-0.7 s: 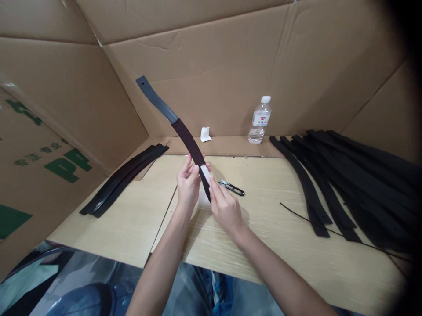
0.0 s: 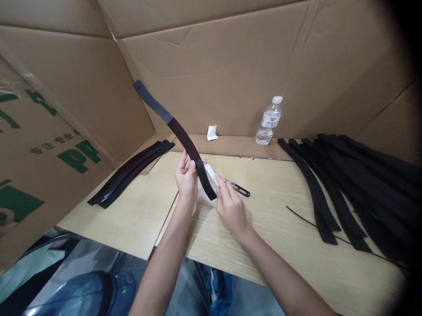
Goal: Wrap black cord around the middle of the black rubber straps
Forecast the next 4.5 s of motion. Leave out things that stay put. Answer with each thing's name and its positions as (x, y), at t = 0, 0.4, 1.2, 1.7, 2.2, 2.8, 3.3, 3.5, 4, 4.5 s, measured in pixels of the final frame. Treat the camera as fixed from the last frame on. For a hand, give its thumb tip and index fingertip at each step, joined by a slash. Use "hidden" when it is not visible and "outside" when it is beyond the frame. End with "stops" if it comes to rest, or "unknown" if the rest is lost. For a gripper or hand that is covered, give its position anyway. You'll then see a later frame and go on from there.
black rubber strap with cord-wrapped middle: (185, 140) (193, 129) (193, 129) (193, 130) (195, 129) (202, 136) (205, 134) (203, 133) (191, 141) (200, 142)
left hand: (197, 160)/(187, 148) (200, 161)/(193, 147) (199, 162)/(193, 147) (200, 162)/(193, 147) (201, 162)/(194, 147) (209, 165)/(201, 149) (213, 167)/(208, 152) (210, 165)/(206, 152) (202, 161)/(196, 154) (210, 166)/(204, 157)

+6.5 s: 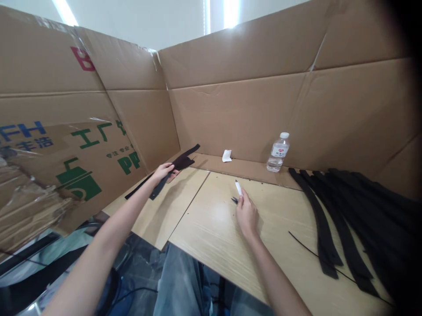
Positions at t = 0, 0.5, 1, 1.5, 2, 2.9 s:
black rubber strap with cord-wrapped middle: (169, 169) (150, 170) (155, 171) (158, 173) stops
left hand: (176, 166)/(176, 166) (148, 173)/(149, 173) (152, 171)/(152, 170) (155, 175)/(155, 173) (164, 177)/(168, 174) (168, 176)/(170, 175)

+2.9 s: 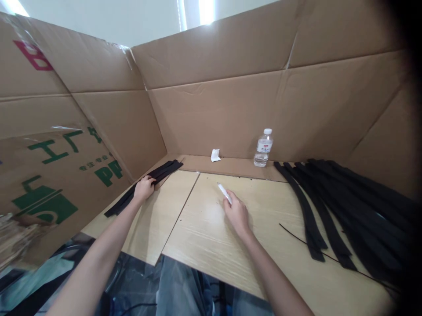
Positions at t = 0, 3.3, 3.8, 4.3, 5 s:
white pen-shaped tool: (224, 192) (247, 196) stops
black rubber strap: hidden (409, 218) (412, 209) (268, 216) (195, 245)
right hand: (227, 199)/(226, 192) (382, 207)/(396, 204) (390, 201)/(398, 200) (277, 234)/(274, 225) (282, 248)/(274, 238)

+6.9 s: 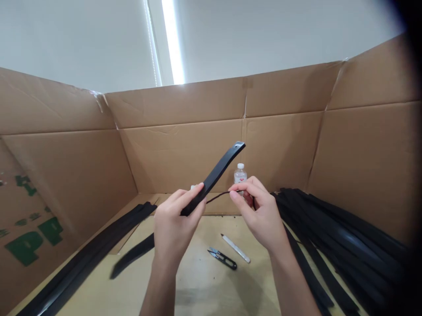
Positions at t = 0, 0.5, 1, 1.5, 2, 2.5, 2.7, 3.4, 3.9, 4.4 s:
black rubber strap: (183, 211) (194, 207) (200, 214) (206, 212) (207, 214) (208, 214) (208, 212) (191, 210) (197, 255) (203, 226)
black cord: (230, 190) (226, 199) (228, 193) (228, 193) (227, 194) (228, 194) (228, 194) (218, 214) (228, 240) (228, 204)
left hand: (203, 200)/(202, 185) (201, 197)/(207, 181) (216, 210)/(217, 187) (219, 205)/(225, 191) (217, 201)/(218, 208) (217, 200)/(221, 208) (219, 201)/(217, 210) (197, 206)/(196, 215) (206, 265)/(196, 264) (215, 228)/(208, 232)
right hand: (232, 191)/(229, 194) (228, 201)/(224, 203) (229, 196)/(226, 200) (231, 196)/(228, 200) (231, 198)/(229, 201) (231, 199)/(228, 201) (231, 198)/(229, 201) (222, 216)/(227, 226) (234, 233)/(240, 234) (235, 188)/(233, 198)

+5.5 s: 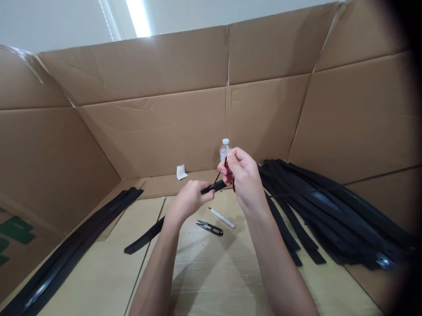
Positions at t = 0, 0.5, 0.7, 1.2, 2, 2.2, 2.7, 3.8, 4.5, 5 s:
black rubber strap: (196, 194) (194, 179) (192, 180) (187, 177) (187, 183) (186, 185) (195, 191) (195, 225) (163, 213) (198, 177)
black cord: (220, 175) (209, 172) (205, 175) (193, 176) (203, 175) (204, 174) (212, 175) (207, 206) (190, 200) (213, 164)
left hand: (212, 193)/(204, 198) (203, 174)/(200, 184) (200, 173)/(199, 182) (195, 167)/(195, 178) (186, 167)/(196, 176) (186, 168)/(196, 179) (193, 178)/(204, 194) (204, 233)/(202, 246) (184, 209)/(179, 215) (208, 173)/(211, 176)
right hand: (227, 151)/(230, 163) (221, 161)/(222, 179) (212, 172)/(213, 190) (203, 175)/(206, 193) (230, 163)/(228, 181) (231, 160)/(229, 177) (235, 153)/(238, 167) (202, 188)/(206, 195) (190, 196)/(191, 211) (221, 154)/(216, 167)

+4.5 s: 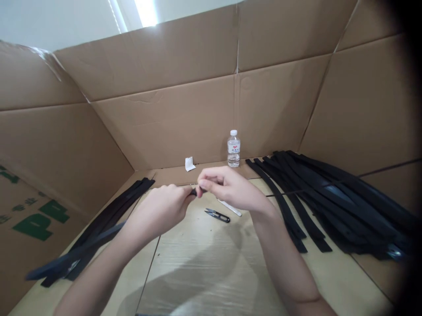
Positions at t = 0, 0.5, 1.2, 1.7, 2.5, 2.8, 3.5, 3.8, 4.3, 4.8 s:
black rubber strap: (175, 199) (207, 167) (210, 175) (207, 177) (195, 177) (195, 179) (204, 182) (200, 178) (207, 164) (202, 173)
black cord: (199, 188) (221, 154) (224, 160) (225, 160) (214, 162) (213, 161) (210, 163) (212, 158) (216, 157) (212, 160)
left hand: (194, 196)/(190, 202) (216, 163)/(219, 166) (212, 164)/(217, 169) (207, 165)/(202, 159) (194, 163)/(191, 159) (193, 165)/(197, 160) (217, 182)/(209, 181) (211, 168)/(211, 162) (205, 161)/(215, 157) (204, 160)/(206, 158)
right hand: (200, 183)/(201, 197) (229, 144)/(224, 157) (232, 153)/(224, 163) (233, 152)/(227, 164) (225, 158)/(220, 169) (224, 154)/(221, 166) (212, 159)/(211, 166) (218, 154)/(219, 163) (221, 154)/(222, 166) (216, 155)/(219, 168)

